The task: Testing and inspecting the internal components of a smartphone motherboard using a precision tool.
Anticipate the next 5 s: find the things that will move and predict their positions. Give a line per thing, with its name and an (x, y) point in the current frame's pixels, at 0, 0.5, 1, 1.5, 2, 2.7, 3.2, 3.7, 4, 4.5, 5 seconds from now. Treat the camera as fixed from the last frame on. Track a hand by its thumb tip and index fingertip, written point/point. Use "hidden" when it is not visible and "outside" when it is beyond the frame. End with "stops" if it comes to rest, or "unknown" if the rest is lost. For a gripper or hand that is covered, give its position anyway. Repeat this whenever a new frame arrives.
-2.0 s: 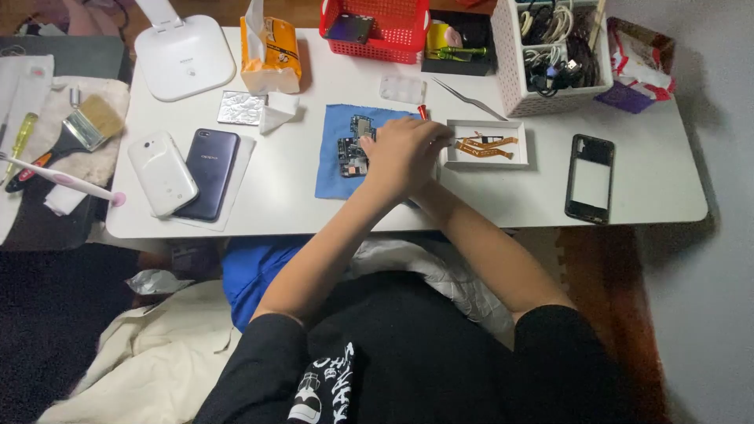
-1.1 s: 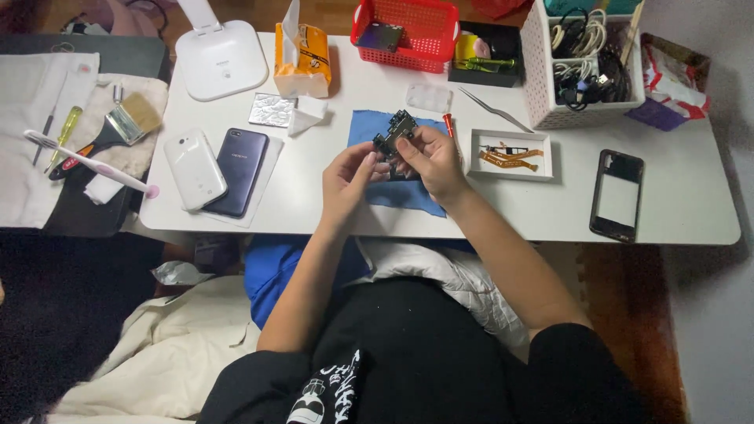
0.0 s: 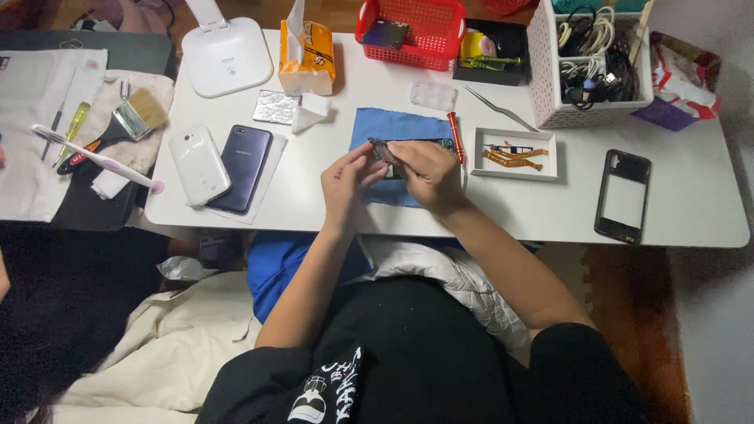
smartphone motherboard: (382, 152) (378, 151) (379, 163) (379, 165) (381, 165) (380, 163) (383, 162) (383, 167) stops
left hand: (363, 153)/(371, 142) (382, 160)/(375, 142) (391, 166)/(383, 154) (391, 168)/(383, 158) (391, 168)/(385, 158) (392, 166)/(384, 157) (391, 168)/(387, 157) (391, 172)/(388, 159) stops

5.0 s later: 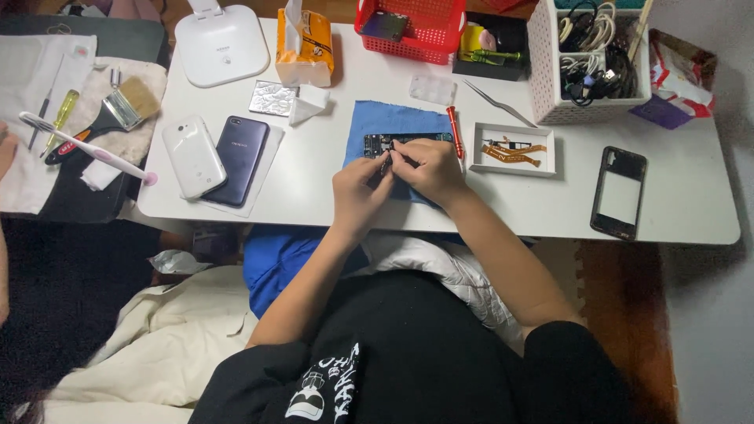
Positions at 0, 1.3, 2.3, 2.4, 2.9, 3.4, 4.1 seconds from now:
smartphone motherboard: (383, 163) (369, 153) (367, 151) (366, 150) (369, 149) (373, 158) (377, 157)
left hand: (390, 172)/(390, 155) (368, 146)/(373, 161) (366, 148)/(372, 163) (366, 149)/(372, 164) (366, 148)/(372, 160) (378, 151)/(377, 174) (377, 153)/(373, 178)
right hand: (392, 148)/(392, 150) (391, 155)/(384, 151) (392, 153)/(385, 149) (393, 153)/(385, 148) (399, 149)/(383, 144) (398, 160)/(393, 160) (401, 160)/(393, 156)

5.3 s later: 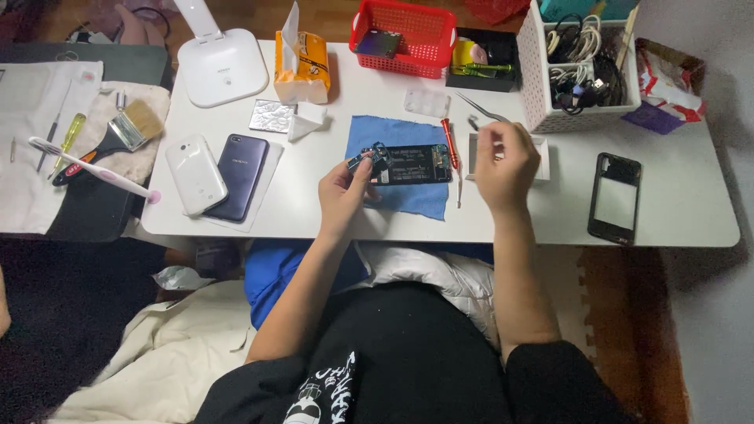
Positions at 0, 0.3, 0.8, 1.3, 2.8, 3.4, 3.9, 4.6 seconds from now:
smartphone motherboard: (368, 158) (339, 146) (337, 140) (345, 140) (349, 142) stops
small teal circuit board: (442, 160) (442, 160) (442, 160) (442, 160) (440, 159) (501, 135) (508, 157) (508, 157)
tiny phone camera module: (474, 122) (502, 151) (499, 150) hidden hidden hidden hidden hidden
left hand: (372, 162)/(376, 177) (347, 157)/(349, 155) (342, 156)/(340, 144) (341, 156)/(346, 146) (345, 158)/(348, 147) (345, 159)/(349, 148) (347, 158)/(350, 157) (348, 159)/(352, 148)
right hand: (483, 131)/(482, 136) (518, 155)/(518, 157) (508, 155)/(504, 157) (464, 170)/(466, 163) (446, 162)/(456, 166) (506, 136)/(505, 143) (610, 173)/(583, 152) (666, 324)/(611, 294)

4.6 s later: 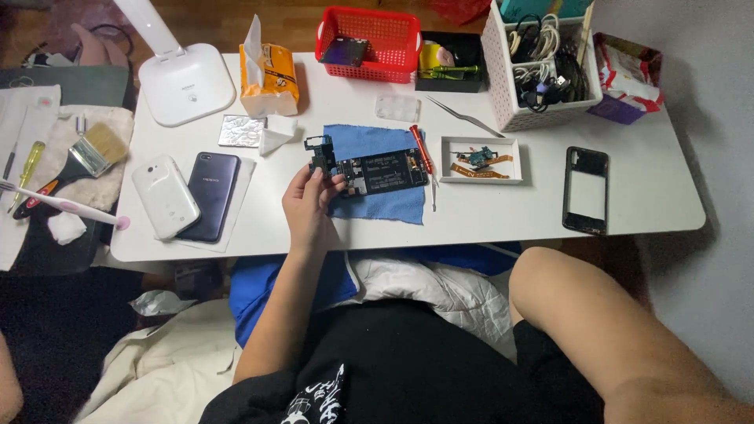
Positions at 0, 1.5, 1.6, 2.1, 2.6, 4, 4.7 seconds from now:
smartphone motherboard: (322, 153) (318, 158) (315, 157) (374, 206) (359, 192) (321, 172) (326, 168)
opened black smartphone body: (383, 172) (378, 174) (378, 173) (379, 163) (372, 152) stops
left hand: (319, 171)/(323, 160) (316, 174)/(320, 163) (316, 174)/(321, 164) (363, 203)/(369, 200) (345, 188)/(356, 189) (325, 182)/(302, 161) (331, 185)/(318, 163)
right hand: (621, 326)/(572, 298) (396, 202)/(386, 190) (394, 203)/(384, 190) (384, 213)/(379, 183) (382, 206)/(370, 177) (416, 226)/(407, 219) (414, 223)/(406, 217)

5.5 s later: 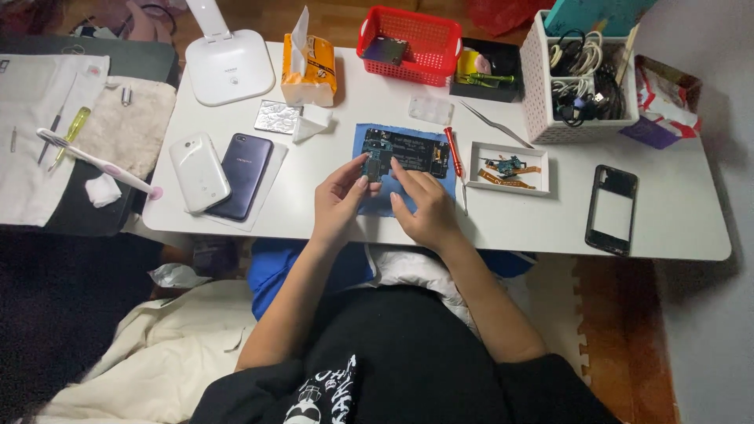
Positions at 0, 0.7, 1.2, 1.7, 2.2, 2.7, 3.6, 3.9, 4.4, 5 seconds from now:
smartphone motherboard: (376, 161) (386, 164) (386, 187) (393, 185) (404, 182) stops
left hand: (367, 180)/(364, 157) (377, 186)/(379, 163) (375, 194)/(383, 177) (381, 192)/(383, 173) (393, 200)/(388, 175) (402, 203)/(395, 177) (390, 195)/(390, 181) (387, 196)/(391, 183) (389, 194)/(391, 182) (398, 203)/(391, 176)
right hand: (394, 194)/(390, 163) (396, 191)/(395, 166) (393, 192)/(390, 181) (401, 190)/(404, 186) (403, 191)/(412, 164) (411, 181)/(412, 164) (402, 184)/(405, 174) (413, 180)/(406, 174) stops

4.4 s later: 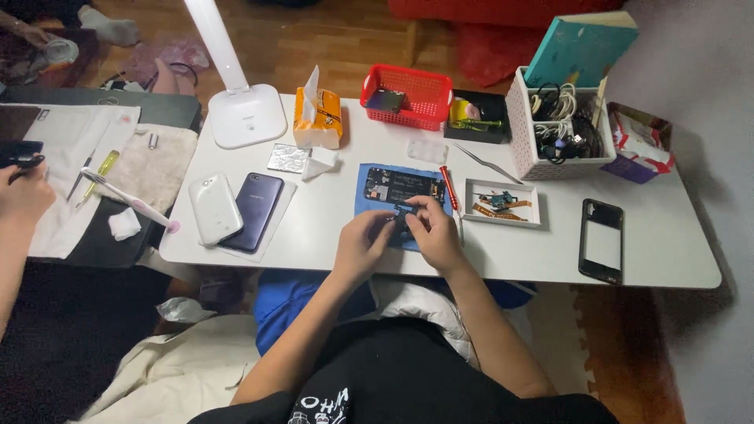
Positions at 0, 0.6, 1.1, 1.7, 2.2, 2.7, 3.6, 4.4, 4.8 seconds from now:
smartphone motherboard: (401, 219) (403, 218) (400, 225) (407, 224) (399, 216) (372, 195) (373, 201) (489, 207) (497, 208)
red precision screwdriver: (449, 188) (449, 188) (449, 188) (449, 188) (446, 177) (458, 167) hidden (460, 197) (460, 197)
left hand: (391, 225)/(393, 214) (400, 233)/(393, 208) (401, 240)/(395, 207) (403, 239)/(397, 212) (393, 231)/(389, 205) (370, 214)/(359, 192) (375, 215)/(366, 193) (398, 231)/(400, 212) (411, 240)/(409, 211)
right hand: (409, 215)/(406, 206) (411, 216)/(412, 206) (417, 215)/(412, 208) (442, 204)/(436, 197) (448, 185)/(449, 172) (460, 181)/(462, 149) (443, 182)/(438, 169) (492, 213)/(491, 196) (421, 235)/(414, 224)

